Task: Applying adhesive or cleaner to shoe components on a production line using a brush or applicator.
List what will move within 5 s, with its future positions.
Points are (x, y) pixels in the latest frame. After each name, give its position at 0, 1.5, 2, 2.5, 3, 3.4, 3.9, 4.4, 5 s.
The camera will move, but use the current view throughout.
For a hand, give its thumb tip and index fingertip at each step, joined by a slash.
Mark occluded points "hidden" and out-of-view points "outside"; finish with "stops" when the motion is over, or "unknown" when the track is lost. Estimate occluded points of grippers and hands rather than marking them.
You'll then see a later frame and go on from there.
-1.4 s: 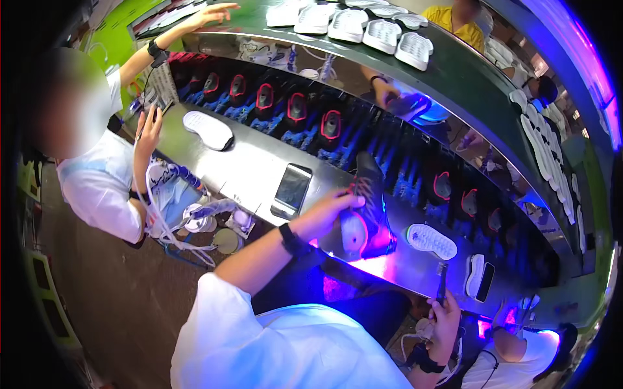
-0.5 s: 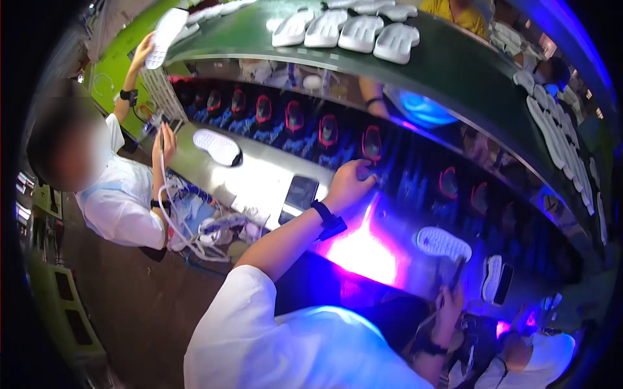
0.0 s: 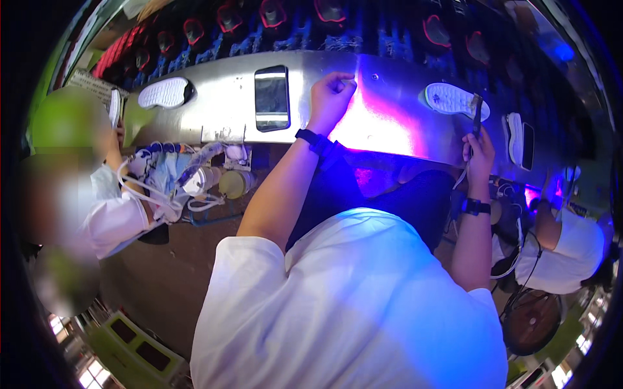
black glue brush with hose: (477, 117) (465, 119) (466, 126) (465, 125) (461, 119) (469, 124) (498, 159) (473, 157) (427, 144)
black shoe upper with red trim: (437, 31) (408, 28) (374, 3) (378, 13) (358, 9) stops
black shoe upper with red trim: (477, 47) (477, 47) (477, 47) (477, 47) (460, 41) (420, 100) (398, 123) (420, 133) (394, 150)
left hand: (354, 86)/(353, 81) (420, 11)/outside outside (401, 1)/outside (443, 32)/(434, 34) (350, 120)/(355, 101) (410, 161)/(436, 129) (410, 159)/(416, 113) (390, 187)/(398, 165)
right hand: (470, 134)/(475, 122) (459, 138)/(464, 124) (458, 144)/(464, 129) (459, 142)/(465, 129) (453, 135)/(460, 123) (462, 138)/(467, 127) (491, 172)/(495, 159) (471, 169)/(475, 156) (432, 157)/(429, 148)

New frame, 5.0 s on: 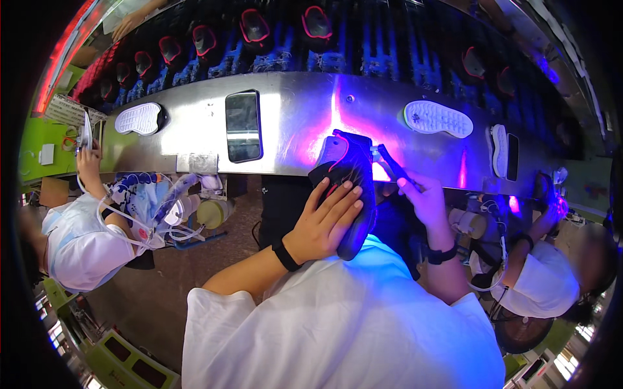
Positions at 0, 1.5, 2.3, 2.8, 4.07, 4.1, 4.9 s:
black glue brush with hose: (394, 167) (412, 212) (440, 218) (463, 175) (457, 166) (457, 165) (438, 193)
black shoe upper with red trim: (348, 190) (365, 189) (405, 172) (415, 133) (420, 171) (418, 171) (397, 172)
left hand: (350, 223)/(356, 201) (375, 223)/(385, 185) (419, 198)/(423, 148) (433, 161)/(427, 106) (432, 191)/(425, 152) (430, 187)/(422, 152) (404, 158)/(398, 144)
right hand: (399, 182)/(396, 171) (415, 227)/(412, 214) (434, 238)/(435, 223) (461, 196)/(467, 179) (462, 181)/(457, 165) (462, 181)/(456, 165) (445, 209)/(441, 193)

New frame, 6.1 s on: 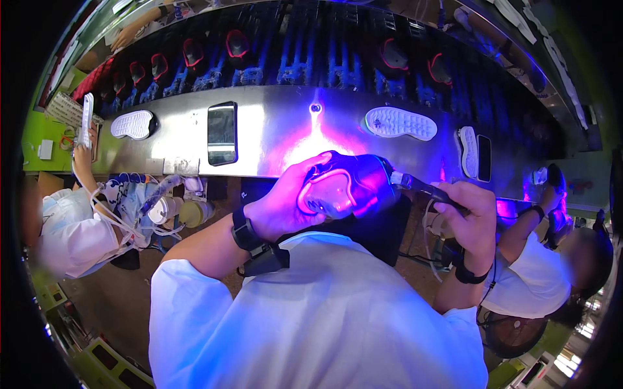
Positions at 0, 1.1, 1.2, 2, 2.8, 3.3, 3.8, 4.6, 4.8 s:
black glue brush with hose: (424, 190) (388, 140) (389, 138) (413, 141) (410, 144) (406, 140) (405, 146) (416, 143) (418, 144)
black shoe upper with red trim: (349, 185) (332, 164) (335, 158) (306, 95) (264, 39) stops
black shoe upper with red trim: (393, 54) (393, 54) (393, 54) (393, 54) (370, 59) (347, 52) (329, 48) (310, 39) (310, 39)
black shoe upper with red trim: (440, 70) (440, 70) (440, 70) (440, 70) (440, 70) (440, 70) (440, 70) (383, 117) (372, 175)
left hand: (326, 154)/(352, 171) (327, 138)/(344, 134) (329, 138)/(345, 131) (307, 84)/(307, 72) (343, 35)/(335, 32) (352, 33)/(340, 36) (357, 35)/(350, 20) (303, 115)/(307, 98) (284, 177)/(295, 151)
right hand: (437, 207)/(436, 184) (388, 165)/(391, 148) (388, 164)/(392, 147) (407, 161)/(411, 149) (406, 164)/(411, 150) (402, 162)/(406, 146) (398, 163)/(404, 148) (409, 159)/(417, 146) (409, 157)/(417, 144)

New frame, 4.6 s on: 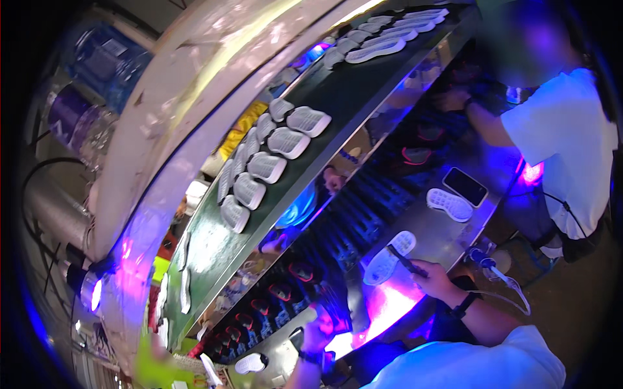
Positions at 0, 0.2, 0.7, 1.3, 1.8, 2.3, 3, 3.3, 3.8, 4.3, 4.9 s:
black glue brush with hose: (406, 263) (410, 260) (414, 267) (397, 299) (406, 311) (409, 317) (417, 322) (421, 320) (432, 318) (421, 291) (393, 284)
black shoe upper with red trim: (334, 303) (353, 336) (364, 326) (348, 347) (365, 343) (366, 343) (360, 342) (360, 340) (367, 327) (359, 308) (347, 303)
left hand: (328, 319)/(324, 307) (343, 358)/(342, 339) (387, 331)/(387, 304) (383, 351)/(350, 337) (381, 359)/(373, 346) (380, 358)/(374, 347) (386, 353)/(372, 335) (390, 346)/(372, 326) (399, 325)/(369, 308) (389, 306)/(358, 287) (363, 322)/(336, 292)
right hand: (413, 277)/(410, 262) (413, 274)/(410, 260) (421, 281)/(417, 268) (405, 305)/(401, 295) (412, 319)/(410, 308) (413, 324)/(412, 313) (422, 329)/(418, 321) (425, 327)/(422, 319) (435, 329)/(431, 320) (427, 301)/(424, 288) (399, 294)/(396, 283)

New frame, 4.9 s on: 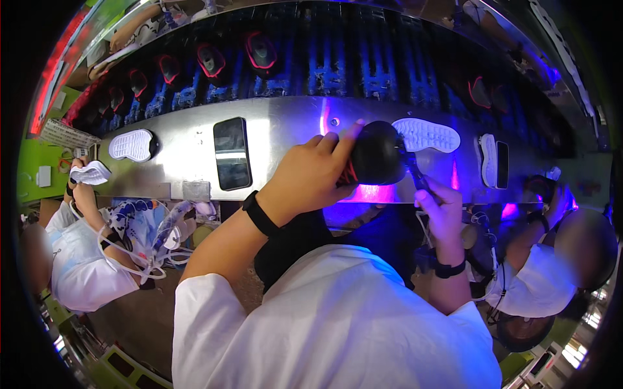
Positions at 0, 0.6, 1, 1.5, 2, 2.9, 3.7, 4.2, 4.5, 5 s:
black glue brush with hose: (416, 174) (430, 180) (438, 196) (433, 216) (432, 233) (464, 198) (432, 209) (412, 204) (441, 150) (436, 157)
black shoe upper with red trim: (370, 156) (383, 202) (407, 214) (403, 216) (363, 207) (392, 199) (372, 209) (364, 166) (345, 120) (278, 51)
left hand: (346, 190)/(352, 122) (386, 249)/(390, 182) (410, 229)/(404, 190) (406, 214)/(401, 191) (368, 198)/(364, 180) (363, 171)/(397, 198) (341, 186)/(380, 211) (368, 183)/(362, 132) (341, 104)/(337, 96) (306, 20)/(295, 16)
right hand: (416, 193)/(417, 175) (434, 199)/(430, 179) (439, 212)/(439, 196) (437, 234)/(436, 217) (441, 249)/(438, 231) (470, 215)/(472, 193) (424, 219)/(428, 198) (415, 210)/(418, 192) (433, 174)/(433, 161) (431, 176)/(434, 163)

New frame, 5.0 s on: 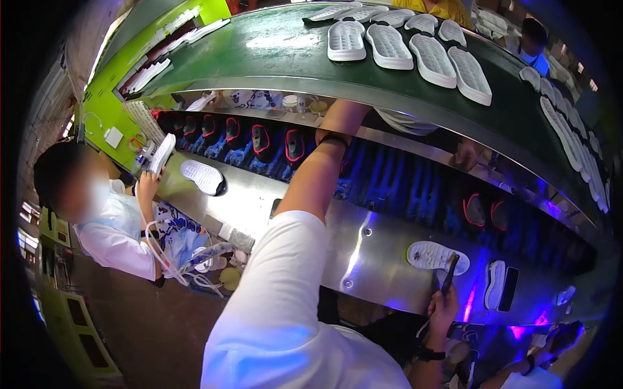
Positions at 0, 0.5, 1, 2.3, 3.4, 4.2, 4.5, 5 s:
black glue brush with hose: (450, 275) (455, 272) (456, 270) (454, 268) (460, 269) (458, 268) (459, 267) (468, 268)
left hand: (365, 127)/(358, 120) (340, 216)/(346, 217) (341, 217)/(344, 221) (350, 219)/(351, 222) (354, 216)/(356, 220) (342, 205)/(344, 206) (354, 212)/(356, 215) (369, 218)/(372, 222)
right hand: (439, 292)/(446, 280) (443, 287)/(449, 276) (445, 283)/(446, 279) (443, 281)/(449, 274) (449, 282)/(451, 275) (448, 281)/(450, 274) (449, 281)/(451, 274) (456, 283)/(460, 274)

